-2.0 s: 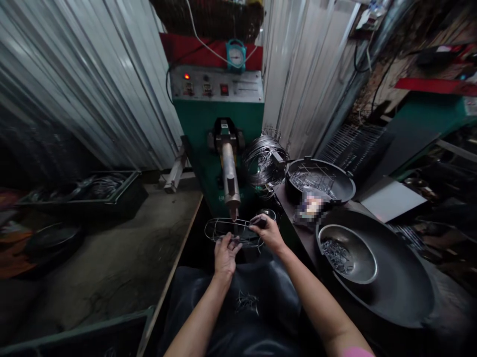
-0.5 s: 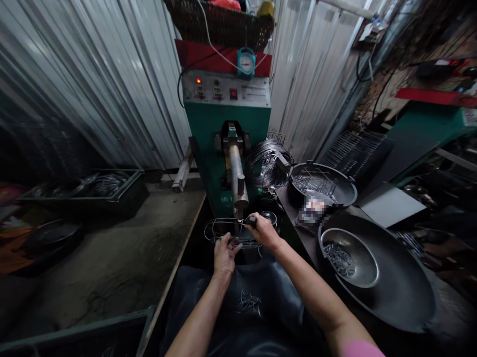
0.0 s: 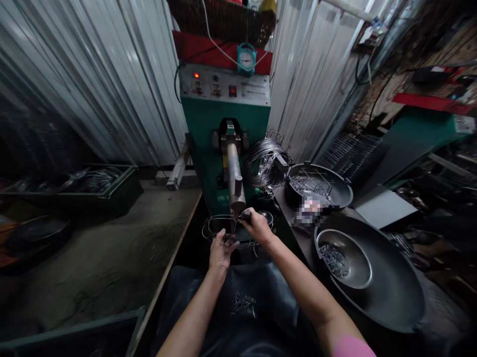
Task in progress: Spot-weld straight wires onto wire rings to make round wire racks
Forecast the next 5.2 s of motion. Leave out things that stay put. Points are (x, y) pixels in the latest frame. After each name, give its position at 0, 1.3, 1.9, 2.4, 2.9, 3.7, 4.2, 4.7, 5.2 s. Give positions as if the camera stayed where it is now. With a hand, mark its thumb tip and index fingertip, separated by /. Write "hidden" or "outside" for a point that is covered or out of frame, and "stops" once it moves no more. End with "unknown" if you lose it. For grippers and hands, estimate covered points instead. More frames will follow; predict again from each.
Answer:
small dark hand tool: (244, 216) (255, 227) (266, 215) (259, 220) (249, 214) (271, 225) (257, 220) (250, 214) (282, 223)
left hand: (224, 230)/(223, 233) (245, 243)/(233, 242) (240, 234)/(228, 238) (223, 237)/(215, 244) (220, 233)/(220, 239) (243, 235)/(232, 236) (227, 236)/(216, 242) (224, 231)/(217, 237) (223, 233)/(222, 234)
right hand: (240, 221)/(242, 216) (248, 228)/(249, 225) (258, 216)/(260, 214) (251, 224)/(253, 222) (242, 219)/(244, 216) (267, 229)/(267, 224) (248, 225)/(249, 221) (242, 218)/(244, 215) (275, 222)/(276, 220)

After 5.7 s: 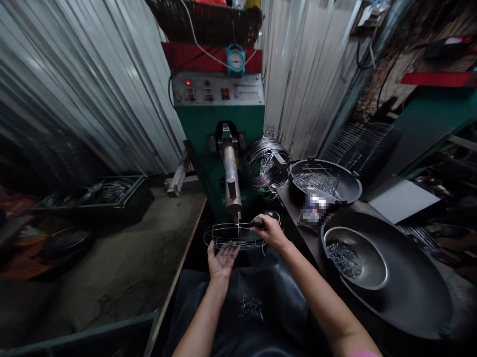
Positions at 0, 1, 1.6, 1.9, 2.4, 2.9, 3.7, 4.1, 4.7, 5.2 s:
round wire rack: (234, 236) (234, 235) (237, 234) (237, 234) (229, 241) (188, 252) (188, 258) (179, 263) (183, 265) (217, 281)
small dark hand tool: (256, 224) (321, 245) hidden hidden hidden hidden hidden hidden hidden hidden
left hand: (213, 241)/(225, 241) (212, 238)/(227, 241) (222, 254)/(228, 251) (239, 251)/(243, 254) (237, 250)/(248, 249) (161, 315)/(139, 308) (167, 307)/(170, 302) (167, 305)/(170, 306) (166, 311)/(164, 310) (188, 316)/(181, 301)
right hand: (251, 228)/(252, 224) (315, 244)/(313, 246) (377, 284)/(379, 285) (286, 244)/(285, 236) (249, 251)/(248, 245) (222, 277)/(223, 274) (249, 289)/(245, 285) (254, 302)/(249, 302) (270, 291)/(270, 292) (281, 286)/(279, 287)

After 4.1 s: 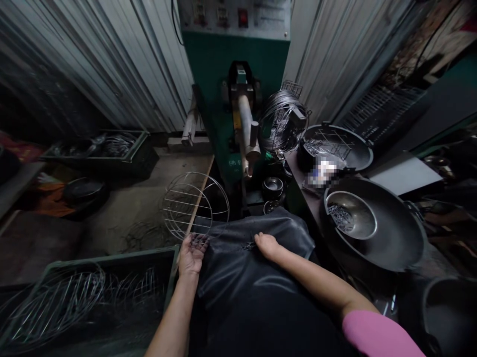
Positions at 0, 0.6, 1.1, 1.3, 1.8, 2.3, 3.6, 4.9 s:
round wire rack: (196, 208) (200, 210) (231, 224) (233, 226) (230, 195) (232, 193) (239, 183) (236, 175)
left hand: (191, 236)/(193, 236) (191, 239)/(189, 239) (211, 242)/(203, 234) (213, 242)/(206, 233) (216, 215)/(199, 199) (220, 203)/(205, 196) (224, 183)/(216, 187) (222, 178)/(212, 181)
right hand: (260, 242)/(256, 242) (275, 235)/(274, 236) (285, 233)/(283, 234) (291, 227)/(289, 229) (296, 226)/(294, 227) (296, 224)/(297, 225) (291, 221)/(288, 222) (257, 192)/(254, 193)

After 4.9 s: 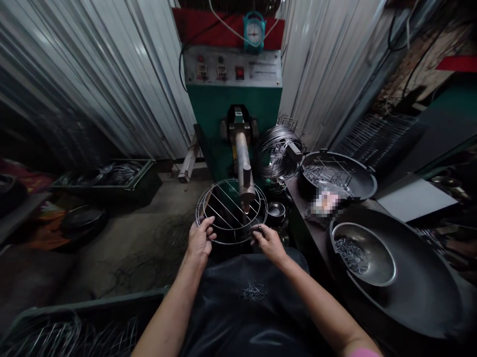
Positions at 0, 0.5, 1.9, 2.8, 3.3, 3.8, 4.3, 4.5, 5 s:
left hand: (216, 218)/(205, 220) (217, 212)/(206, 218) (209, 205)/(207, 211) unknown
right hand: (253, 232)/(250, 231) (254, 225)/(251, 225) (286, 246)/(282, 241) (286, 245)/(284, 245) (256, 222)/(253, 222) (254, 226)/(251, 226) (254, 226)/(252, 226) (253, 227)/(251, 226) (252, 222)/(250, 221)

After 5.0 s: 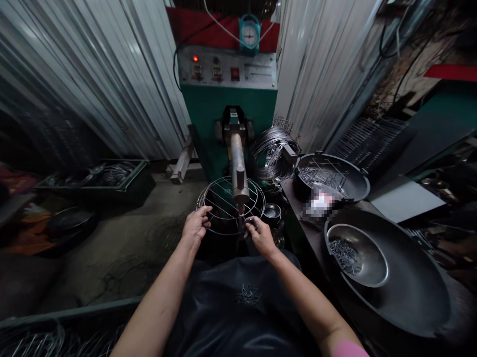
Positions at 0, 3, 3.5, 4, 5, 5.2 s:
round wire rack: (231, 205) hidden (210, 206) (229, 209) (227, 208) (225, 207)

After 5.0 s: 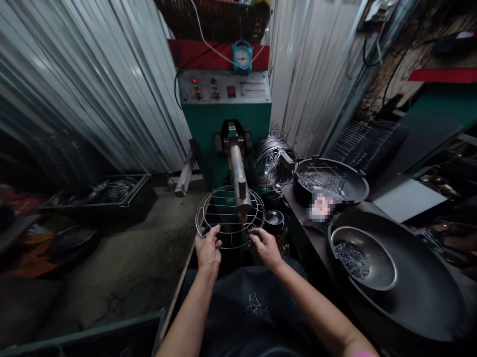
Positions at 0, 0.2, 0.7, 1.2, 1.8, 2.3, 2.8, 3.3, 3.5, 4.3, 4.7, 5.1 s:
left hand: (220, 225)/(207, 229) (219, 225)/(206, 230) (219, 223)/(207, 229) (218, 222)/(210, 228) (206, 217)/(202, 220) (207, 228)/(199, 233) (212, 232)/(201, 237) (213, 233)/(202, 234) (212, 234)/(202, 236) (212, 227)/(202, 230) (212, 227)/(203, 234) (211, 233)/(204, 241)
right hand: (251, 235)/(248, 235) (249, 234)/(247, 233) (248, 230)/(246, 230) (248, 231)/(245, 230) (285, 263)/(280, 257) (283, 258)/(285, 260) (248, 242)/(245, 241) (247, 237)/(245, 236) (248, 240)/(246, 240) (248, 230)/(247, 230) (257, 231)/(254, 228) (286, 273)/(279, 270)

